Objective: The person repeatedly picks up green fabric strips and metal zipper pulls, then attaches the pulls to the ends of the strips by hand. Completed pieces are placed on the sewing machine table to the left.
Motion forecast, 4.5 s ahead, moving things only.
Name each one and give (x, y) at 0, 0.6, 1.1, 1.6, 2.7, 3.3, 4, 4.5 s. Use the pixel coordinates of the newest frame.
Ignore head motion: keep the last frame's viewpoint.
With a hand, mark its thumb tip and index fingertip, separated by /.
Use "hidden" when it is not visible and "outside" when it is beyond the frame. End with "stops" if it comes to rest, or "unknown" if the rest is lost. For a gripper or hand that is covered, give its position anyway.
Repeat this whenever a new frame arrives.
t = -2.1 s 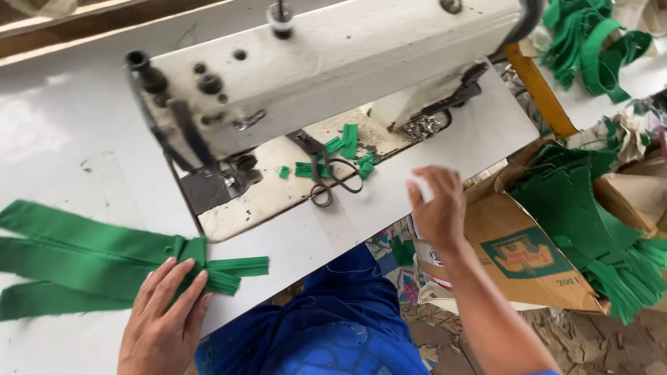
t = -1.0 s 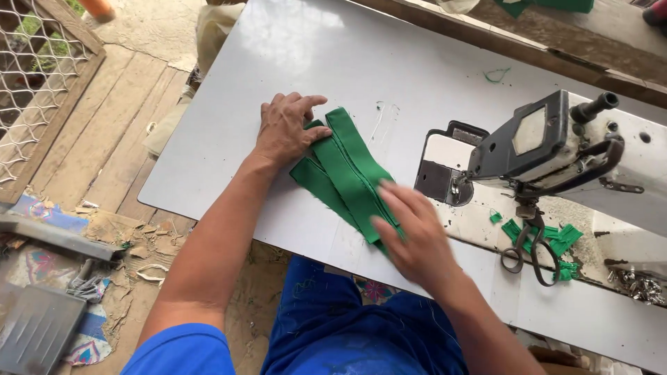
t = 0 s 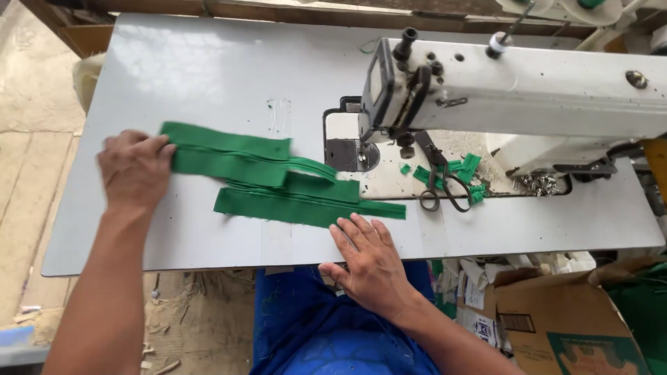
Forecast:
green fabric zipper strip: (235, 158) (209, 219) (252, 204) (265, 216) (271, 202) (264, 213) (256, 203) (253, 205)
green fabric zipper strip: (292, 202) (272, 74) (291, 74) stops
metal zipper pull: hidden hidden hidden hidden (391, 204) (403, 213) (393, 221) (388, 214)
left hand: (169, 147)/(166, 148) (148, 198)/(148, 187) (337, 245)/(338, 220) (365, 234)/(370, 228) (378, 196)/(377, 199) (383, 211)/(391, 203) (385, 217)/(390, 212) (379, 206)/(381, 207)
right hand: (321, 266)/(333, 228) (294, 162)/(290, 146) (542, 213)/(545, 209) (530, 184)/(533, 184) (385, 201)/(382, 205) (392, 212)/(401, 204) (389, 225)/(396, 211) (392, 210)/(391, 203)

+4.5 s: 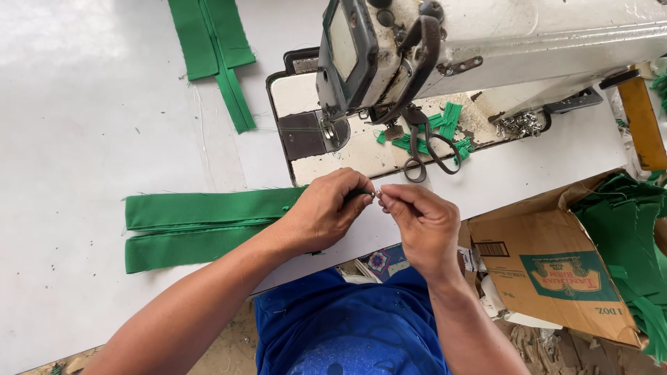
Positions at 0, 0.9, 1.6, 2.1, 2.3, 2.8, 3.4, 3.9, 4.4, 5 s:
green fabric zipper strip: (214, 227) (222, 220) (231, 220) (299, 204) (281, 207) (233, 219) (222, 220) (224, 218) stops
metal zipper pull: (378, 194) (395, 154) stops
left hand: (371, 192)/(373, 192) (377, 204)/(385, 202) (368, 201)/(379, 185) (363, 199)/(365, 195) (367, 194)/(370, 186) (379, 203)/(381, 199) (376, 202)/(380, 206) (377, 200)/(380, 203) (379, 196)/(381, 198) (380, 196)/(383, 196)
right hand: (388, 196)/(385, 188) (377, 215)/(380, 204) (425, 223)/(431, 219) (481, 205)/(506, 190) (495, 214)/(507, 200) (392, 205)/(395, 196) (393, 204)/(395, 196) (390, 204)/(391, 197) (390, 201)/(394, 196) (387, 205)/(397, 179)

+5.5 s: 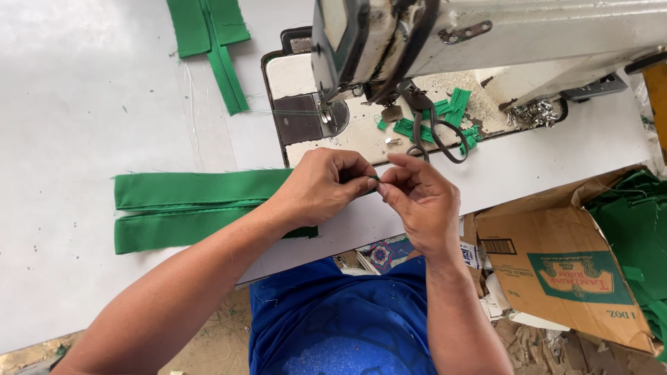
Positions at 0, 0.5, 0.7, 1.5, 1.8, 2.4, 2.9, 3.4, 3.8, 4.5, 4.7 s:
green fabric zipper strip: (211, 206) (226, 212) (220, 215) (201, 217) (201, 217) (199, 219) (201, 221) (202, 222) (202, 223) (209, 221) (208, 221)
metal zipper pull: (378, 182) (386, 171) (377, 174) (366, 189) (364, 192) (364, 194) (370, 195) (366, 189) (371, 190) stops
left hand: (370, 180)/(374, 181) (377, 170)/(379, 170) (366, 172)/(370, 176) (354, 187)/(351, 194) (351, 191)/(346, 197) (355, 188)/(352, 196) (359, 187)/(354, 196) (360, 184)/(359, 189) (362, 183)/(360, 189) (365, 189)/(367, 191) (363, 193)/(364, 194)
right hand: (379, 188)/(390, 156) (382, 176)/(381, 169) (381, 178)/(378, 175) (367, 189)/(361, 193) (364, 192)/(359, 195) (366, 193)/(358, 193) (376, 196)/(372, 191) (366, 193)/(369, 194) (371, 190)/(373, 194) (376, 191)/(381, 196) (373, 191)/(378, 199)

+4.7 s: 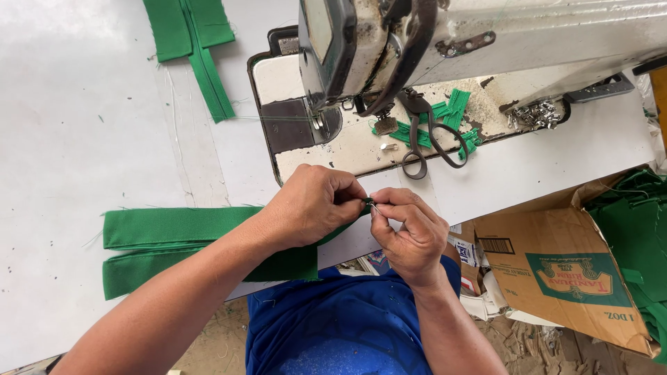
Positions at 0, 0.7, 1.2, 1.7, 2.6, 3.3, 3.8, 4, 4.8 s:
green fabric zipper strip: (198, 237) (202, 238) (201, 231) (198, 238) (193, 269) (221, 274) (228, 262) (219, 251) (190, 243)
metal zipper pull: (373, 206) (369, 199) (373, 197) (375, 208) hidden hidden hidden hidden (66, 228)
left hand: (362, 203)/(363, 204) (364, 198)/(362, 200) (361, 196)/(364, 198) (360, 205)/(364, 209) (351, 227)/(344, 230) (353, 229)/(349, 237) (353, 229)/(344, 238) (288, 217)/(272, 223) (97, 213)/(90, 231)
right hand: (372, 203)/(377, 211) (369, 203)/(376, 205) (370, 202)/(379, 201) (368, 209)/(375, 208) (355, 236)/(362, 222) (369, 274)/(368, 245) (369, 261)/(366, 241) stops

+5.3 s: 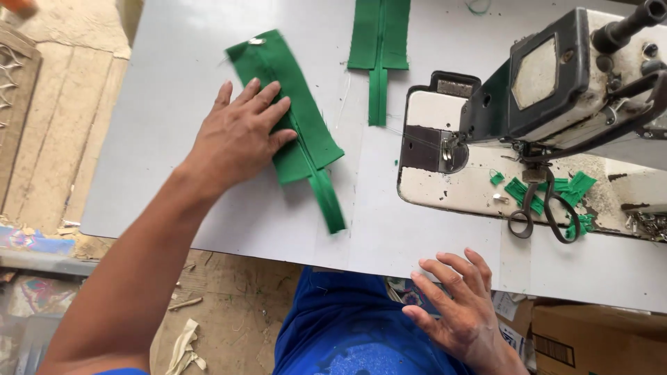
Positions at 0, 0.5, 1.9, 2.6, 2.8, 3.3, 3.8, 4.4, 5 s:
green fabric zipper strip: (292, 117) (305, 86) stops
green fabric zipper strip: (379, 37) (387, 38) (352, 156) (361, 172) (356, 167) (364, 176) (351, 206) (364, 188) (354, 180)
metal zipper pull: (256, 42) outside outside outside outside outside outside hidden hidden
dark metal scissors: (540, 196) (540, 196) (540, 196) (569, 188) (607, 189) (588, 184) stops
bunch of green zipper scraps: (559, 196) (559, 196) (559, 196) (581, 196) (608, 188) (591, 176) stops
left hand: (294, 134)/(286, 97) (362, 121)/(366, 120) (375, 262)/(375, 254) (417, 272)/(419, 268) (415, 253)/(425, 247) (425, 296)/(428, 301) (335, 254)/(332, 257) (499, 244)/(506, 247) (505, 250)/(509, 252)
right hand: (405, 308)/(416, 278) (539, 260)/(549, 255) (488, 212)/(494, 203) (514, 178)/(512, 186) (545, 165)/(546, 171) (481, 253)/(480, 248) (517, 181)/(528, 180) (507, 261)/(516, 255) (510, 264)/(520, 255)

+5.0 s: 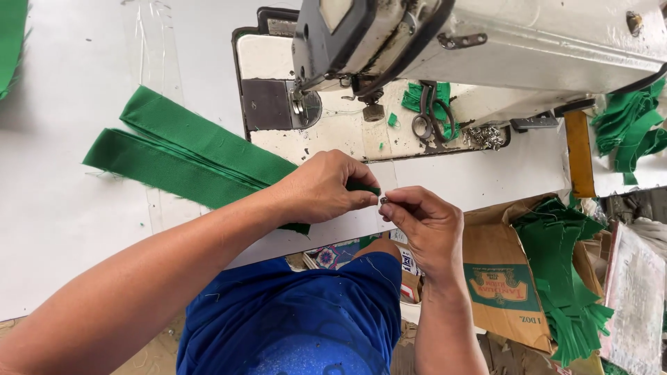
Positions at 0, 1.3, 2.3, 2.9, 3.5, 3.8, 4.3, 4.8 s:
green fabric zipper strip: (196, 161) (202, 159) (203, 170) (208, 184) (201, 190) stops
metal zipper pull: (384, 200) (384, 189) (372, 212) (383, 199) (393, 185) (390, 188) (386, 186) (386, 181)
left hand: (373, 195)/(379, 196) (381, 188)/(386, 195) (384, 197)/(386, 202) (369, 176)/(372, 173) (374, 187)/(382, 162) (379, 189)/(385, 139) (375, 183)/(382, 144) (378, 181)/(384, 153)
right hand: (382, 207)/(388, 195) (388, 193)/(391, 183) (381, 213)/(379, 210) (372, 184)/(370, 186) (402, 185)/(397, 185) (398, 186)/(393, 186) (394, 186)/(390, 186) (385, 187)/(389, 182)

